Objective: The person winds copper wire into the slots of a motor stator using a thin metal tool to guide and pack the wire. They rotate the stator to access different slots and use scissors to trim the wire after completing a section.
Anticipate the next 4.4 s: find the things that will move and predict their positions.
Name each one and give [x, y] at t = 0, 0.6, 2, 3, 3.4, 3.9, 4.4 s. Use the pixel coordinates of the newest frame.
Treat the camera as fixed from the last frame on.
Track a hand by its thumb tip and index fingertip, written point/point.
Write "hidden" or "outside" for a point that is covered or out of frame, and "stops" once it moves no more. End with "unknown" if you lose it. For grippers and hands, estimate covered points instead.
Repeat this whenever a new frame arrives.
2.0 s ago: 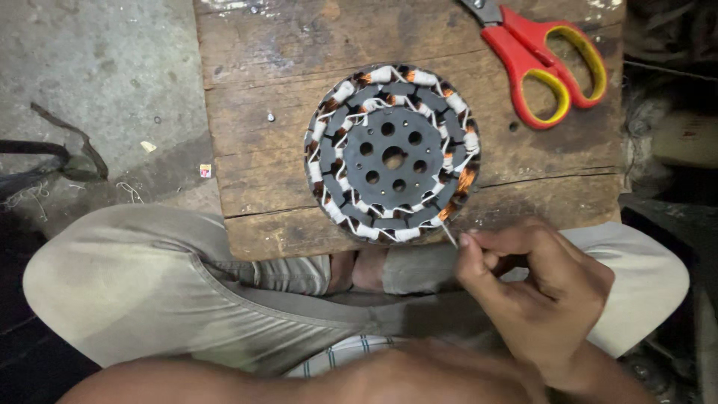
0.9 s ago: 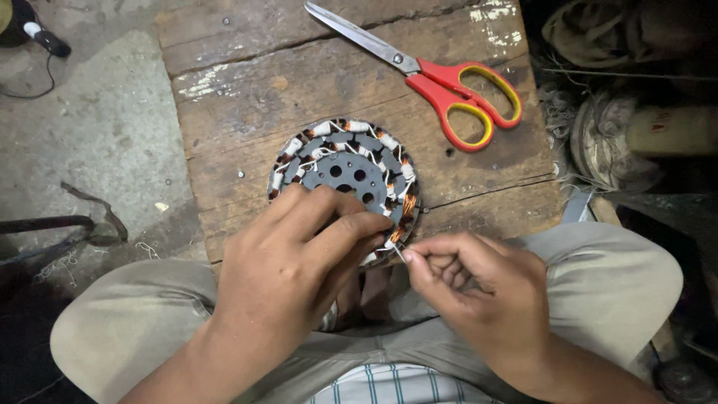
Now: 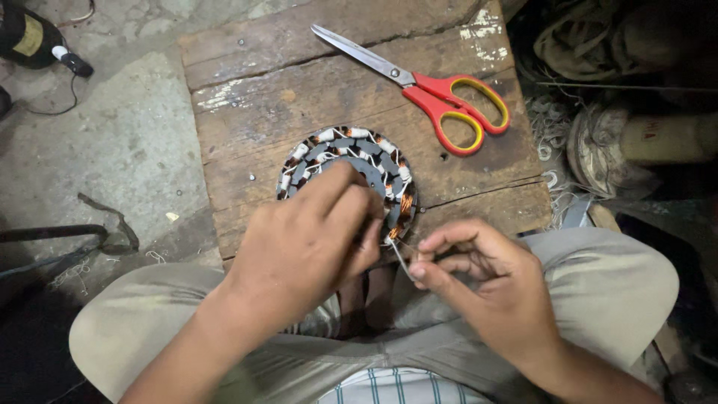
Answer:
white binding string: [401, 258] hidden [400, 250] [399, 260] [403, 256] [401, 253] [403, 236]
left hand: [375, 226]/[361, 207] [352, 347]/[359, 354] [387, 212]/[370, 204] [370, 223]/[372, 211] [371, 229]/[375, 210] [377, 239]/[376, 224] [343, 207]/[339, 206]
right hand: [421, 273]/[426, 245] [405, 303]/[410, 273] [416, 264]/[427, 269] [409, 262]/[417, 266] [411, 251]/[405, 243] [411, 247]/[408, 244] [418, 256]/[419, 233]

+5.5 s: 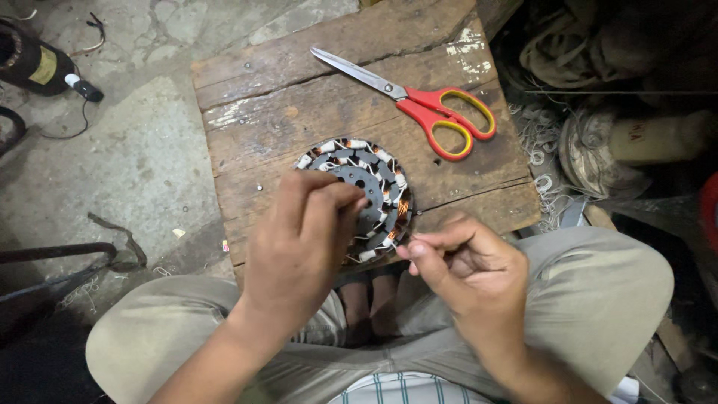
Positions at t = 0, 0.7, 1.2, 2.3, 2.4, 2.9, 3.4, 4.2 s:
round motor stator with copper windings: [351, 201] [351, 201] [352, 215] stops
white binding string: [397, 247] [408, 256] [420, 258] [417, 237] [420, 242] [378, 250] [428, 251] [425, 254]
left hand: [361, 203]/[349, 193] [397, 275]/[371, 169] [419, 277]/[358, 180] [368, 231]/[363, 215] [361, 225]/[355, 215] [320, 235]/[326, 224] [384, 229]/[381, 213] [381, 227]/[376, 213]
right hand: [418, 247]/[419, 238] [437, 257]/[433, 247] [438, 253]/[437, 246] [445, 256]/[435, 231] [447, 250]/[442, 223] [397, 269]/[393, 238] [458, 243]/[458, 231] [445, 258]/[450, 250]

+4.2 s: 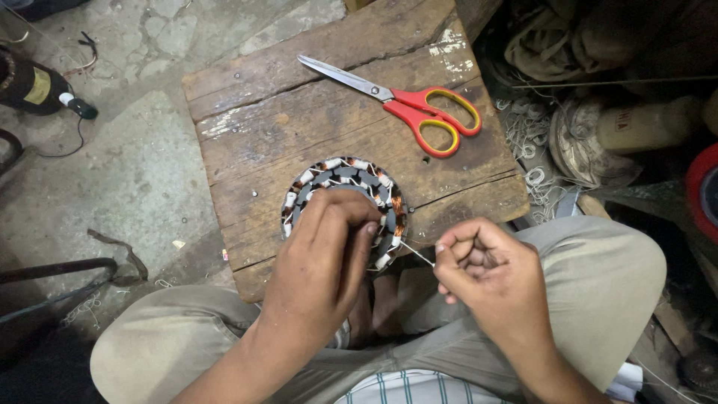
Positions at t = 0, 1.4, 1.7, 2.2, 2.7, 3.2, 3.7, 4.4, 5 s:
white binding string: [418, 254] [397, 256] [389, 254] [392, 244] [399, 233] [396, 237] [374, 229] [379, 224] [410, 248]
left hand: [370, 229]/[364, 216] [360, 270]/[389, 217] [366, 251]/[370, 224] [354, 233]/[330, 214] [344, 223]/[316, 216] [313, 226]/[285, 205] [299, 212]/[274, 191] [341, 221]/[296, 208] [368, 227]/[353, 214]
right hand: [437, 257]/[442, 248] [413, 245]/[415, 231] [417, 242]/[417, 232] [401, 253]/[407, 239] [411, 233]/[418, 223] [407, 243]/[413, 234] [406, 172]/[410, 155] [401, 233]/[398, 215] [433, 258]/[430, 239]

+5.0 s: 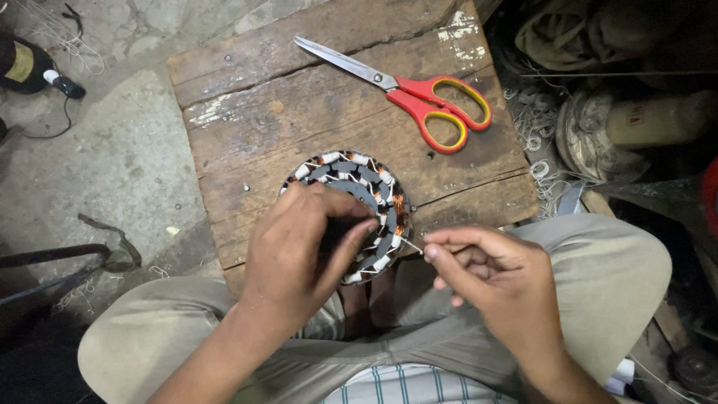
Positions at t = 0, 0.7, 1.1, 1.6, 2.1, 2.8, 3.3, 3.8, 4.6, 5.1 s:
red and yellow handled scissors: [397, 88] [397, 88] [397, 88] [397, 88] [397, 88] [397, 88] [397, 88] [397, 88] [397, 88] [448, 125]
white binding string: [412, 246] [412, 244] [409, 248] [401, 247] [402, 246] [406, 245] [395, 236] [393, 232] [354, 219] hidden
left hand: [370, 228]/[354, 214] [371, 234]/[356, 217] [369, 233]/[350, 216] [365, 240]/[352, 222] [351, 255]/[375, 226] [387, 252]/[377, 233] [323, 222]/[312, 216] [326, 225]/[316, 216] [284, 199]/[288, 202] [340, 220]/[334, 202]
right hand: [436, 258]/[433, 237] [433, 250]/[429, 231] [424, 248]/[425, 238] [411, 257]/[416, 251] [406, 248]/[408, 244] [422, 247]/[413, 226] [418, 245]/[410, 221] [406, 243]/[408, 229] [435, 177]/[438, 161] [474, 174]/[491, 134]

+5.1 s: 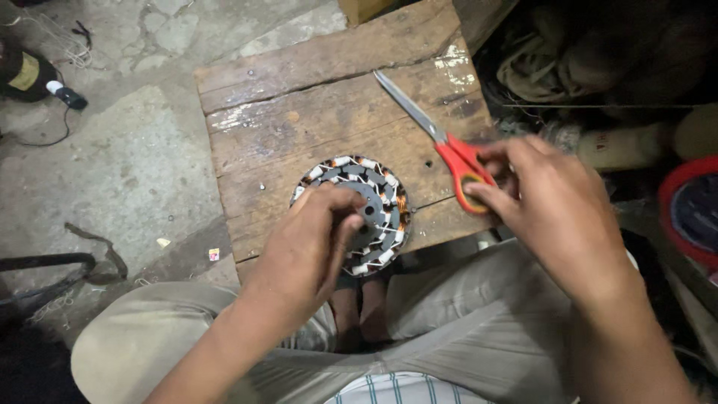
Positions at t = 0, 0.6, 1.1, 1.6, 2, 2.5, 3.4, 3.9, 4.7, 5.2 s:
red and yellow handled scissors: [444, 144] [455, 311] [411, 336] [395, 263] [392, 259] [418, 276] [404, 149] stops
white binding string: hidden hidden [388, 235] [386, 241] [388, 243] [387, 222] [383, 180] [503, 99] [362, 178] [359, 177]
left hand: [357, 220]/[352, 203] [351, 254]/[358, 233] [376, 234]/[355, 231] [377, 246]/[359, 239] [378, 244]/[361, 239] [342, 208]/[340, 217] [349, 160]/[361, 167] [381, 196]/[370, 189] [350, 184]/[344, 165] [345, 178]/[336, 161]
right hand: [471, 184]/[485, 150] [459, 387]/[455, 377] [455, 383]/[374, 376] [463, 314]/[367, 309] [469, 302]/[365, 304] [431, 332]/[418, 269] [375, 196]/[371, 167] [468, 124]/[464, 120] [369, 179]/[373, 165] [363, 190]/[371, 171]

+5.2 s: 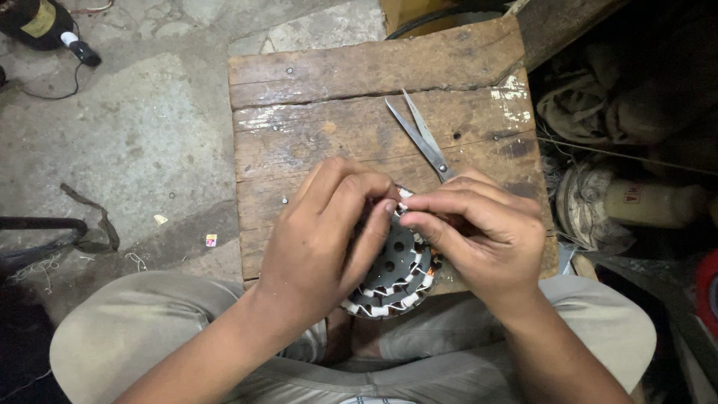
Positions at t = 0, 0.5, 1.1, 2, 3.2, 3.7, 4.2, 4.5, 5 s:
white binding string: [402, 205] [401, 208] [402, 198] [392, 214] [403, 213] [402, 215] [400, 212] [400, 210] [394, 223]
left hand: [389, 206]/[384, 188] [389, 215]/[391, 190] [384, 206]/[383, 184] [391, 216]/[356, 204] [393, 220]/[382, 188] [386, 221]/[382, 193] [386, 219]/[371, 180] [386, 217]/[365, 178] [385, 223]/[349, 202]
right hand: [401, 218]/[413, 199] [404, 217]/[414, 202] [414, 206]/[418, 197] [402, 216]/[410, 202] [416, 212]/[426, 202] [415, 217]/[422, 209] [409, 216]/[424, 204] [407, 217]/[419, 207] [396, 232]/[411, 222]

